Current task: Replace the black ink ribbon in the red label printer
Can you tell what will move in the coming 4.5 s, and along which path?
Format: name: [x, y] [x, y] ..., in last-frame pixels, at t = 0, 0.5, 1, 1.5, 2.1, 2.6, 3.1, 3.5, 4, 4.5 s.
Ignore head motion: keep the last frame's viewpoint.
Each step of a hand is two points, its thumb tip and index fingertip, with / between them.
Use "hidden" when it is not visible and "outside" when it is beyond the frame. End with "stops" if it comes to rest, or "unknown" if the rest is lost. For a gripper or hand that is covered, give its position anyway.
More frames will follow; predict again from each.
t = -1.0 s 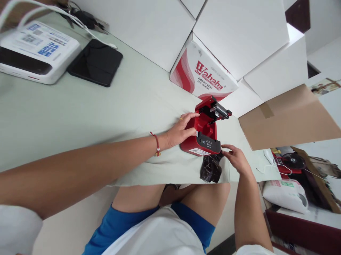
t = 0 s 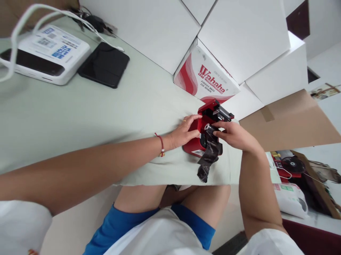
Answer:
black ink ribbon roll: [210, 144] [214, 145] [212, 147] [212, 147] [212, 147] [212, 147] [212, 147] [210, 144] [228, 162] [219, 169]
left hand: [199, 134]/[202, 118] [199, 135]/[203, 118] [199, 135]/[203, 118] [200, 130]/[203, 112] [200, 135]/[205, 129] [199, 135]/[204, 113] [198, 134]/[201, 118] stops
right hand: [214, 133]/[207, 130] [207, 135]/[200, 136] [214, 126]/[208, 124] [230, 119]/[222, 115] [222, 136]/[211, 136] [216, 160]/[211, 152] [220, 132]/[215, 133] [205, 134]/[201, 129] [234, 152]/[231, 151] [215, 157]/[212, 153]

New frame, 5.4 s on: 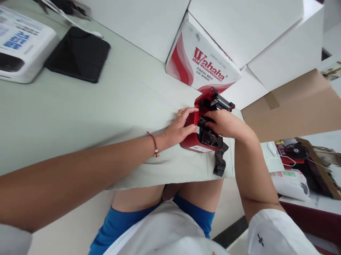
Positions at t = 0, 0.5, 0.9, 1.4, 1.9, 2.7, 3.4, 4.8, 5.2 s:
black ink ribbon roll: [209, 132] [209, 132] [208, 133] [204, 165] stops
left hand: [195, 128]/[198, 111] [195, 128]/[199, 111] [196, 128]/[199, 111] [196, 128]/[198, 105] [196, 131]/[205, 119] [196, 130]/[200, 106] [193, 128]/[198, 109] stops
right hand: [209, 124]/[203, 125] [208, 125]/[199, 119] [205, 127]/[197, 124] [226, 107]/[224, 95] [223, 130]/[210, 127] [223, 154]/[210, 148] [230, 142]/[216, 145] [221, 142]/[220, 137] [225, 154]/[222, 149]

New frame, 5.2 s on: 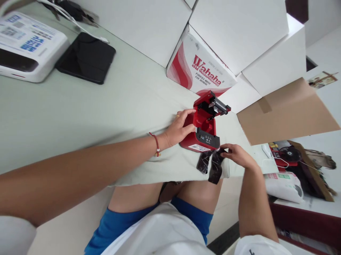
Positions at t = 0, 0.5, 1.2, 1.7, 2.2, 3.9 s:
black ink ribbon roll: [216, 166] [211, 135] [208, 140] [209, 142] [209, 142] [208, 139]
right hand: [222, 154]/[219, 150] [213, 126]/[206, 121] [204, 128]/[198, 128] [227, 102]/[223, 98] [222, 130]/[211, 127] [208, 125]/[203, 122]

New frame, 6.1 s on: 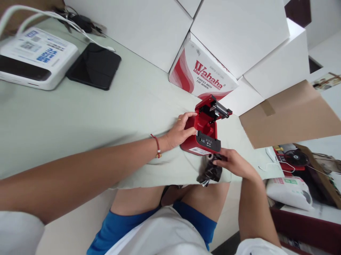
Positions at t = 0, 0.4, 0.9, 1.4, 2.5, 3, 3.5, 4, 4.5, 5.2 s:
black ink ribbon roll: [208, 169] [212, 137] [209, 141] [207, 137] [207, 139] [207, 139] [207, 139] [205, 132] [237, 146] [209, 166]
right hand: [213, 160]/[207, 154] [217, 128]/[211, 122] [202, 129]/[195, 128] [224, 104]/[223, 96] [215, 132]/[206, 128] [215, 155]/[209, 147] [218, 150]/[210, 147] [204, 132]/[196, 127] [239, 145]/[233, 139] [219, 149]/[217, 145]

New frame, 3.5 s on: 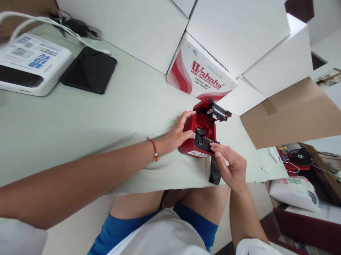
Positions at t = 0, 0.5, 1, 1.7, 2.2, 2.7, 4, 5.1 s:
black ink ribbon roll: [203, 138] [203, 134] [235, 150] [208, 170] [211, 171] stops
black ink ribbon roll: [215, 172] [215, 172] [215, 172] [215, 172] [216, 167] [238, 176] [204, 143] [205, 144]
left hand: [191, 133]/[196, 114] [192, 134]/[196, 118] [193, 133]/[196, 118] [192, 133]/[196, 118] [193, 134]/[196, 118] [193, 134]/[196, 118] [198, 157]/[209, 149] [192, 130]/[191, 110]
right hand: [216, 153]/[209, 150] [203, 134]/[195, 129] [239, 148]/[233, 141] [219, 151]/[217, 147] [220, 148]/[220, 144] [241, 152]/[240, 143] [222, 111]/[217, 109] [216, 138]/[207, 136]

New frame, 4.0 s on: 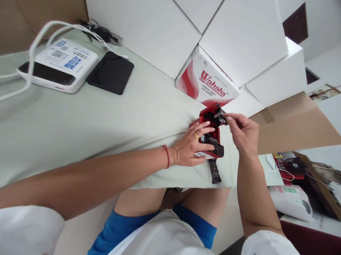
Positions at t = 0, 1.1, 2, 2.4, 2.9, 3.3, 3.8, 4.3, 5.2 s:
black ink ribbon roll: [215, 171] [215, 171] [215, 171] [215, 171] [215, 171] [215, 171] [213, 169] [219, 146] [212, 139]
black ink ribbon roll: [213, 145] [212, 146] [212, 146] [213, 144] [228, 151] [219, 166] [217, 175] stops
left hand: [203, 158]/[213, 151] [199, 132]/[199, 114] unknown
right hand: [228, 117]/[223, 115] [221, 141]/[212, 139] [221, 150]/[215, 150] [208, 138]/[200, 132] [237, 144]/[236, 139] [224, 154]/[223, 151] [215, 159]/[210, 156] [224, 141]/[221, 133] [217, 130]/[210, 129]

